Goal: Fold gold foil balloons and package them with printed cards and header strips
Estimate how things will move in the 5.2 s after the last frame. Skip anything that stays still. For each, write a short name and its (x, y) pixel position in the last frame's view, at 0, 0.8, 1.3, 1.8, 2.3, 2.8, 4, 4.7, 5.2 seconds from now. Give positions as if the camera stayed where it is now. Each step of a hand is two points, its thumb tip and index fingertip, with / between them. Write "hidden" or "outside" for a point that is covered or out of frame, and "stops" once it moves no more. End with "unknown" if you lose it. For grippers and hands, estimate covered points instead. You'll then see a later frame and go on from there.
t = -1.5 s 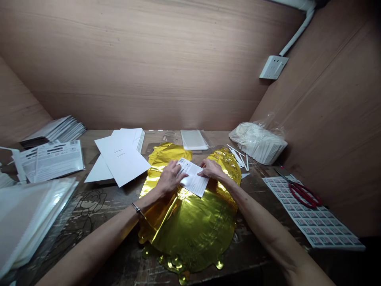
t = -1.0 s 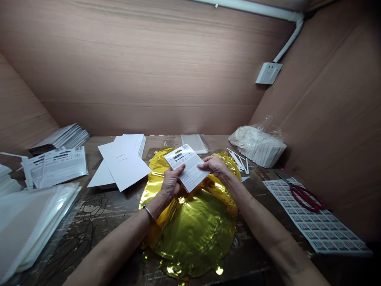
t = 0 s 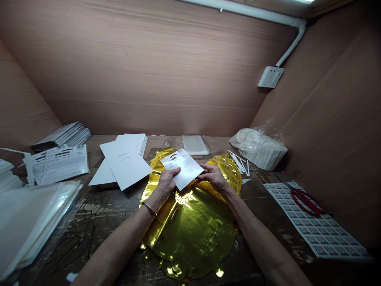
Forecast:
white printed card packet: (182, 168) (181, 167) (206, 161) (206, 158) (207, 156) (209, 155) (194, 192) (191, 193) (194, 181)
clear plastic sleeve: (196, 145) (196, 145) (196, 145) (193, 142) (190, 156) (191, 163) (179, 169) (178, 164) (182, 162)
left hand: (181, 169)/(178, 163) (181, 168)/(179, 162) (192, 145)/(189, 145) (195, 144)/(194, 144) (194, 169)/(203, 167) (196, 164)/(194, 166) (178, 165)/(177, 163) (174, 157)/(174, 159) (171, 155)/(172, 159)
right hand: (199, 178)/(195, 166) (202, 174)/(198, 171) (212, 161)/(210, 162) unknown

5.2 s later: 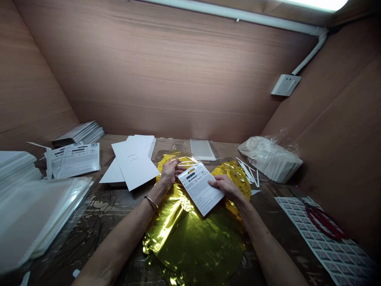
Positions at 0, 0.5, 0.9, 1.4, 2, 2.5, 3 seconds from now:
white printed card packet: (201, 188) (199, 184) (197, 183) (189, 170) (195, 165) stops
clear plastic sleeve: (189, 167) (188, 165) (190, 163) (181, 152) (193, 161) (198, 164) (197, 164)
left hand: (179, 159)/(180, 162) (177, 159)/(178, 165) (189, 170)/(188, 168) (184, 162)/(182, 158) (197, 173)/(196, 169) (198, 179)/(200, 171) (196, 183)/(200, 176)
right hand: (208, 183)/(208, 185) (206, 180)/(207, 184) (205, 178)/(205, 181) (204, 176)/(204, 176) (203, 176)/(205, 183) (201, 178)/(199, 175) (200, 172)/(199, 173)

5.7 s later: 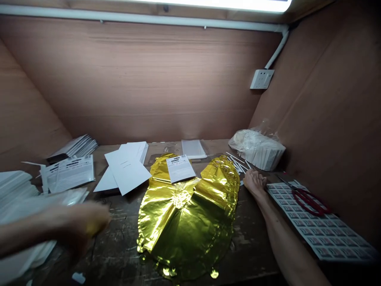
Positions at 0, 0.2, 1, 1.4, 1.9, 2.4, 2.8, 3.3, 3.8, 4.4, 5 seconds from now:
white printed card packet: (180, 168) (180, 168) (180, 168) (181, 167) (179, 163) (179, 160) (180, 165) (177, 168) (175, 169) stops
clear plastic sleeve: (180, 168) (180, 168) (180, 168) (181, 167) (179, 163) (179, 160) (180, 165) (177, 168) (175, 169) stops
thin white straw: hidden hidden (253, 180) (219, 179) (200, 173) (194, 161) hidden hidden hidden hidden hidden
right hand: (249, 177)/(250, 176) (246, 176)/(248, 176) (257, 182)/(252, 182) (228, 184)/(225, 188) (210, 178)/(209, 180) (202, 162)/(203, 164) (190, 167)/(195, 165) (191, 182)/(190, 180) (192, 183)/(189, 181) (196, 184)/(193, 185) (193, 188)/(189, 185)

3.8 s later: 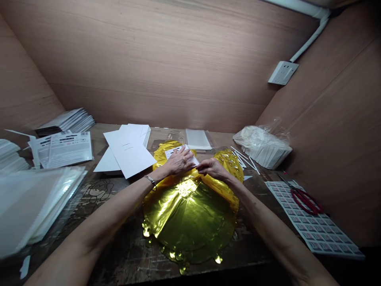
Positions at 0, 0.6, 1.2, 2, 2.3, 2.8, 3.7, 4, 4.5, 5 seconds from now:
white printed card packet: (182, 157) (181, 160) (181, 160) (181, 161) (179, 160) (179, 160) (179, 162) (179, 162) (186, 154) (60, 153)
clear plastic sleeve: (182, 157) (181, 160) (181, 160) (181, 161) (179, 160) (179, 160) (179, 162) (179, 162) (186, 154) (60, 153)
left hand: (193, 164)/(193, 158) (192, 166)/(193, 158) (192, 167)/(193, 159) (191, 172)/(191, 160) (187, 184)/(187, 171) (177, 182)/(176, 183) (169, 172)/(165, 173) (169, 172)/(163, 172) (164, 169)/(162, 172) (166, 174)/(165, 175)
right hand: (198, 173)/(195, 170) (202, 174)/(199, 175) (199, 178)/(195, 174) (201, 172)/(202, 172) (196, 170)/(197, 171) (222, 159)/(221, 152) (192, 172)/(194, 173) (189, 174)/(193, 169) (192, 160)/(197, 162) (116, 139)/(119, 142)

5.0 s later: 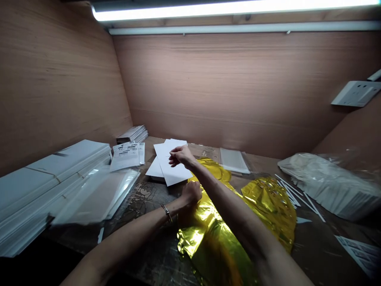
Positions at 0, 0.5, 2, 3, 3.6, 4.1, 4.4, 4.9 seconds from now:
gold foil balloon: (232, 226) (232, 226) (243, 218) (221, 202) (205, 201) (203, 207) (206, 195) (214, 147)
left hand: (201, 190)/(200, 190) (206, 179)/(206, 179) (260, 256)/(265, 232) (244, 205)/(229, 199) (213, 196)/(211, 198) (201, 202)/(201, 201) (212, 203)/(204, 188) (226, 122)/(212, 125)
right hand: (167, 151)/(169, 154) (247, 185)/(245, 181) (265, 202)/(263, 201) (214, 161)/(217, 161) (200, 157)/(202, 154) (217, 213)/(205, 206) (220, 190)/(209, 189) (217, 161)/(214, 151)

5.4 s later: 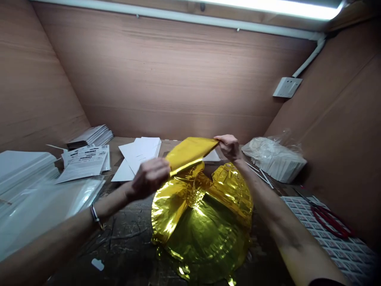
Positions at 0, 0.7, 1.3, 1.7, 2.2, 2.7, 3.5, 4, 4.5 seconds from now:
gold foil balloon: (189, 153) (203, 187) (204, 184) (204, 184) (202, 184) (193, 187) (187, 191) (191, 192) (200, 177)
left hand: (172, 173)/(169, 176) (187, 220)/(188, 197) (184, 206)/(189, 197) (185, 207)/(188, 198) (195, 211)/(189, 202) (187, 210)/(186, 210) (168, 210)/(170, 208) (196, 185)/(198, 190) (193, 169)/(197, 172)
right hand: (219, 142)/(214, 140) (233, 191)/(228, 188) (245, 181)/(242, 176) (245, 165)/(241, 173) (231, 166)/(230, 164) (190, 194)/(186, 194) (177, 212)/(175, 207) unknown

